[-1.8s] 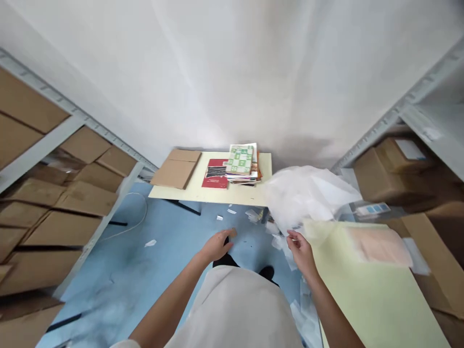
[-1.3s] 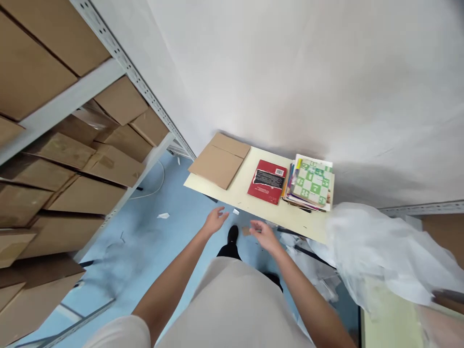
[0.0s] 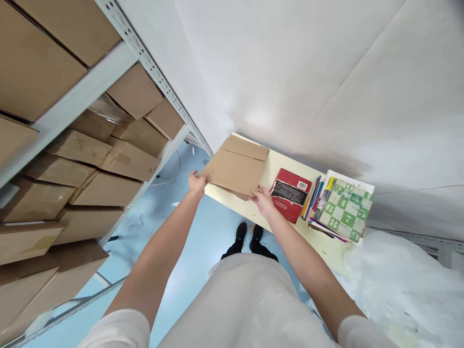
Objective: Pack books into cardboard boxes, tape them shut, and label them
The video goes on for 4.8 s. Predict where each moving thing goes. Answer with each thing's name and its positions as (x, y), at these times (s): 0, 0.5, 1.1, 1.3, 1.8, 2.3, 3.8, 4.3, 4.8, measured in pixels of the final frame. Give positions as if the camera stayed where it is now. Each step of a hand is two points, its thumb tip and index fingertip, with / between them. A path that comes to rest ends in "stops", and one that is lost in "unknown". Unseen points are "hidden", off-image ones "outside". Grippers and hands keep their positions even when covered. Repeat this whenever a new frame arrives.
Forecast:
small brown cardboard box: (235, 166) (253, 174) outside outside outside outside outside outside outside
left hand: (206, 174)/(199, 168) (220, 169)/(218, 163) outside outside outside outside outside outside outside
right hand: (251, 189)/(255, 186) (278, 231)/(284, 219) outside outside outside outside outside outside outside

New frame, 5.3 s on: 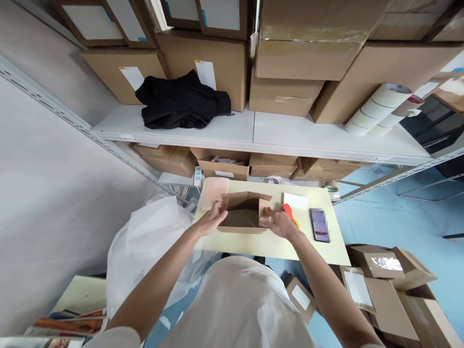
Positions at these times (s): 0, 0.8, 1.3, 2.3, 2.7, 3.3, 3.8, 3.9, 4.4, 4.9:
small brown cardboard box: (244, 213) (248, 213) (249, 216) (249, 217) (250, 214) (252, 219) (250, 220) (250, 220) (244, 217) (241, 217)
blue and orange tape dispenser: (289, 216) (289, 216) (289, 216) (289, 216) (289, 216) (289, 219) (273, 196) (268, 204) stops
left hand: (228, 214)/(224, 203) (230, 219)/(225, 212) (231, 218)/(213, 199) (237, 223)/(235, 203) (248, 229)/(249, 209) (248, 233)/(250, 213) unknown
right hand: (260, 220)/(263, 214) (268, 220)/(269, 208) (268, 223)/(263, 200) (264, 232)/(271, 212) (266, 231)/(273, 213) (282, 222)/(284, 214) (286, 188)/(287, 195) (275, 193)/(278, 200) (273, 197)/(276, 204) (274, 198)/(275, 203)

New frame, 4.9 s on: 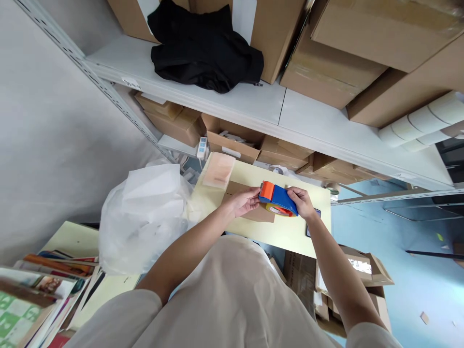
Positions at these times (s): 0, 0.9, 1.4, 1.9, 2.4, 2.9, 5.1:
small brown cardboard box: (249, 203) (249, 203) (251, 204) (253, 205) (260, 204) (263, 202) (257, 216)
blue and orange tape dispenser: (278, 199) (261, 198) (260, 198) (263, 199) (300, 216) (296, 216) (300, 231)
left hand: (260, 189)/(260, 191) (225, 186)/(225, 192) unknown
right hand: (287, 192)/(285, 197) (269, 195)/(264, 194) (268, 194)/(263, 193) (271, 195)/(268, 197) (302, 210)/(299, 211) (301, 211)/(301, 222) (276, 220)/(282, 209)

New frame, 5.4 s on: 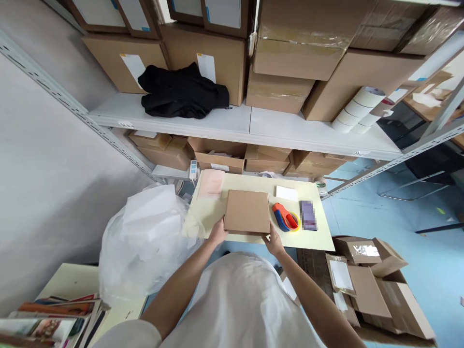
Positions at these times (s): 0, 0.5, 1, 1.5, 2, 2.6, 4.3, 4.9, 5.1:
small brown cardboard box: (247, 212) (251, 210) (250, 210) (253, 208) (253, 206) (253, 210) (251, 205) (246, 201) (246, 203)
pink book wrapped in white foam: (211, 184) (211, 184) (211, 184) (211, 184) (211, 184) (211, 184) (212, 183) (239, 170) (252, 190)
left hand: (229, 232)/(229, 215) (232, 203)/(229, 211) (222, 208)/(221, 202) (236, 227)/(234, 207) (236, 218)/(233, 204) (233, 223)/(231, 203) (204, 194)/(203, 189) (213, 176)/(219, 174) (235, 187)/(243, 186)
right hand: (265, 237)/(268, 222) (275, 209)/(275, 212) (280, 212)/(279, 215) (265, 223)/(264, 213) (266, 223)/(259, 218) (263, 235)/(262, 219) (258, 217)/(274, 202) (257, 215)/(270, 199) (257, 217)/(270, 200)

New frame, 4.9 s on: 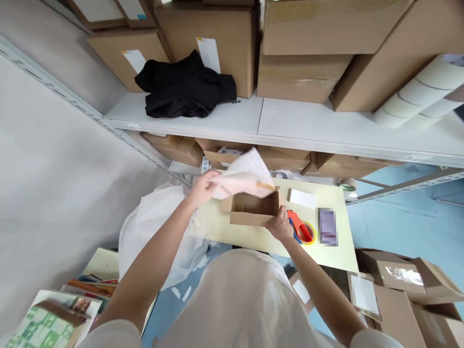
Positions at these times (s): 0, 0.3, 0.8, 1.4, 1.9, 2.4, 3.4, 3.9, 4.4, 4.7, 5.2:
small brown cardboard box: (254, 206) (255, 209) (254, 204) (250, 205) (249, 203) (248, 196) (246, 203) (246, 210) (250, 206) (254, 205) (257, 205)
pink book wrapped in white foam: (243, 178) (259, 197) (255, 201) (249, 202) (249, 202) (246, 191) (237, 198) (237, 198) hidden hidden hidden
left hand: (214, 184)/(220, 181) (241, 193)/(250, 191) (239, 208)/(242, 196) (238, 221)/(232, 198) (235, 218)/(239, 212) (229, 199)/(230, 190) (228, 206)/(224, 202) (228, 209)/(226, 201) (232, 209)/(235, 198) (243, 216)/(245, 199) (253, 218)/(250, 200)
right hand: (264, 222)/(282, 205) (265, 224)/(281, 206) (265, 225)/(281, 205) (274, 212)/(275, 199) (266, 231)/(263, 214) unknown

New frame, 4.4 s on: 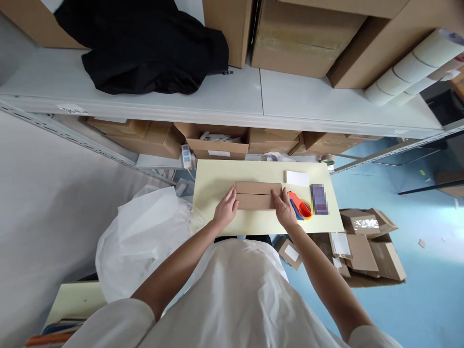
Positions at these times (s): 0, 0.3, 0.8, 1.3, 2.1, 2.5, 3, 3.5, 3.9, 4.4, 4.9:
blue and orange tape dispenser: (300, 206) (300, 206) (298, 205) (319, 180) (286, 187) (287, 187) (292, 190) (287, 190) stops
left hand: (237, 202)/(238, 190) (251, 206)/(250, 189) (260, 207)/(254, 189) (263, 208)/(257, 192) (266, 200)/(257, 186) (270, 187)/(270, 192) (236, 194)/(236, 198) (232, 193)/(234, 200) (233, 195)/(230, 195) (240, 193)/(228, 186) (262, 211)/(249, 181)
right hand: (277, 202)/(273, 191) (279, 200)/(275, 189) (295, 212)/(298, 206) (328, 179)/(324, 188) (287, 176)/(298, 183) (289, 178)/(299, 186) (291, 183)/(301, 190) (285, 183)/(295, 190) (284, 183)/(292, 190) stops

